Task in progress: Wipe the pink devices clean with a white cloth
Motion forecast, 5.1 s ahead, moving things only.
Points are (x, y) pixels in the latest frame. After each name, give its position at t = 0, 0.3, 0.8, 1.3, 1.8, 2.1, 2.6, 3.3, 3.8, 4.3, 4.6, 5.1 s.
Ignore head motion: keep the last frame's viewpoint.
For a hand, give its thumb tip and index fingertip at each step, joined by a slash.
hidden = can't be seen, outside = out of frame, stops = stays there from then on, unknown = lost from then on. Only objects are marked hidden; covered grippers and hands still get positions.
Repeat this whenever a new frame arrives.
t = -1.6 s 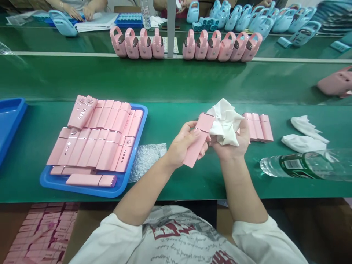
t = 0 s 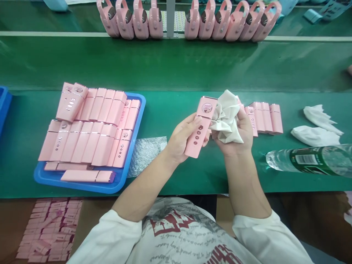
white cloth: (227, 117) (228, 117) (183, 133) (210, 126) (227, 120) (225, 121) (219, 115) (227, 115) (239, 116) (229, 117) (235, 113) (230, 112)
pink device: (200, 127) (199, 123) (189, 112) (184, 122) (197, 122) stops
pink device: (117, 107) (117, 107) (117, 107) (117, 107) (117, 107) (109, 111) (177, 104) (171, 117) (166, 122) (160, 126) (173, 125) (211, 58)
left hand: (203, 113)/(210, 118) (193, 110)/(206, 114) (189, 113)/(198, 113) (190, 116)/(189, 114) (179, 115)/(170, 99) (115, 111)/(114, 107) (183, 108)/(178, 101) (169, 125)/(169, 115) (171, 144)/(179, 144) (168, 132)/(161, 130) (181, 133)/(178, 132) unknown
right hand: (237, 106)/(224, 106) (241, 106)/(227, 104) (185, 155)/(176, 144) (222, 125)/(209, 117) (237, 113)/(226, 126) (235, 113)/(224, 126) (231, 111)/(225, 103) (236, 109)/(234, 104) (247, 110)/(247, 103) (236, 110)/(236, 105) (244, 107)/(244, 102) (236, 104)/(236, 102)

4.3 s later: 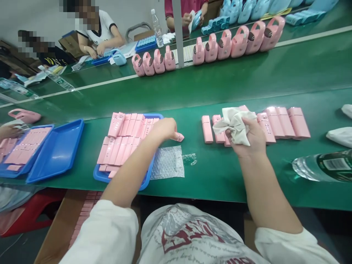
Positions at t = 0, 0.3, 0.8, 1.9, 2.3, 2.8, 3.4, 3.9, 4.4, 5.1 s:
white cloth: (235, 125) (240, 120) (236, 120) (275, 53) (257, 63) (186, 97) (267, 59) (180, 115) (231, 83) (206, 88)
pink device: (176, 136) (186, 135) (196, 92) (181, 97) (181, 97) (186, 105) (186, 95) (179, 85) (181, 96) (189, 97)
left hand: (182, 140)/(176, 139) (191, 140)/(190, 140) (196, 89)/(202, 83) (155, 76)/(192, 85) (178, 84)/(197, 97) (145, 79)/(201, 82) (179, 79)/(203, 88) (170, 83)/(188, 94) (171, 78)/(197, 93) (187, 87)/(198, 89)
right hand: (241, 118)/(239, 114) (248, 115)/(246, 111) (240, 113)/(240, 111) (275, 65)/(280, 53) (272, 60)/(263, 51) (184, 121)/(169, 109) (283, 55)/(287, 44) (184, 133)/(166, 121) (243, 70)/(231, 83) (206, 94)/(197, 79)

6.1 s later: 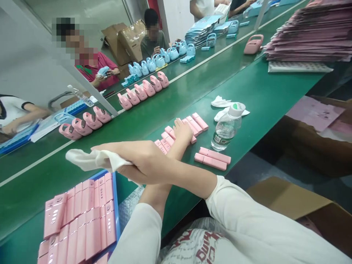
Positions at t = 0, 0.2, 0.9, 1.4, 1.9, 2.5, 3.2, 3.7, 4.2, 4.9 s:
white cloth: (96, 159) (97, 160) (92, 179) (114, 152) (132, 138) (86, 182) (128, 138) (95, 189) (127, 142) (89, 185)
pink device: (211, 162) (211, 162) (191, 174) (176, 183) (92, 179) (97, 162) (97, 177) (98, 170) (95, 177) (101, 164)
left hand: (191, 130)/(187, 123) (200, 142)/(200, 136) unknown
right hand: (107, 163)/(91, 153) (106, 166)/(89, 156) (103, 182)/(86, 169) (121, 147)/(110, 142) (132, 128)/(134, 130) (103, 186)/(79, 188) (127, 133)/(131, 133) (107, 195)/(75, 204) (128, 135)/(129, 135) (106, 196)/(82, 200)

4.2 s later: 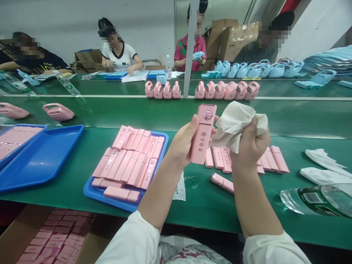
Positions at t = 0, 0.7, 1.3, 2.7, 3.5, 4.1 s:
white cloth: (237, 125) (202, 137) (249, 123) (270, 154) (265, 122) (238, 125)
pink device: (202, 134) (197, 127) (199, 133) (269, 148) hidden hidden
pink device: (223, 183) (223, 183) (223, 183) (233, 187) (219, 146) (219, 146)
left hand: (198, 113)/(215, 119) (175, 113)/(209, 115) (201, 115)/(207, 120) (217, 190)/(223, 179) (221, 134)/(233, 137) (218, 127)/(233, 141)
right hand: (253, 120)/(242, 120) (207, 157)/(191, 145) (249, 128)/(250, 117) (263, 149)/(267, 153) (285, 112)/(263, 118) (233, 131)/(229, 137)

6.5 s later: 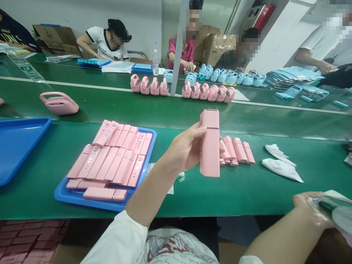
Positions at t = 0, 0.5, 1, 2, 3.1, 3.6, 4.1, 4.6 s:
white cloth: (335, 202) (330, 183) (323, 162) (199, 136) (233, 120) (219, 120) (209, 130) (198, 135)
pink device: (210, 143) (213, 148) (208, 141) (193, 136) (196, 132) (203, 137) (197, 131) (190, 122)
clear plastic bottle with green label: (335, 214) (312, 195) (283, 170) stops
left hand: (207, 128)/(217, 123) (215, 130)/(228, 140) (206, 123)/(230, 123) (178, 115)/(215, 124) (197, 118)/(208, 122) (182, 112)/(213, 120) (192, 116)/(200, 112) (170, 113)/(199, 107)

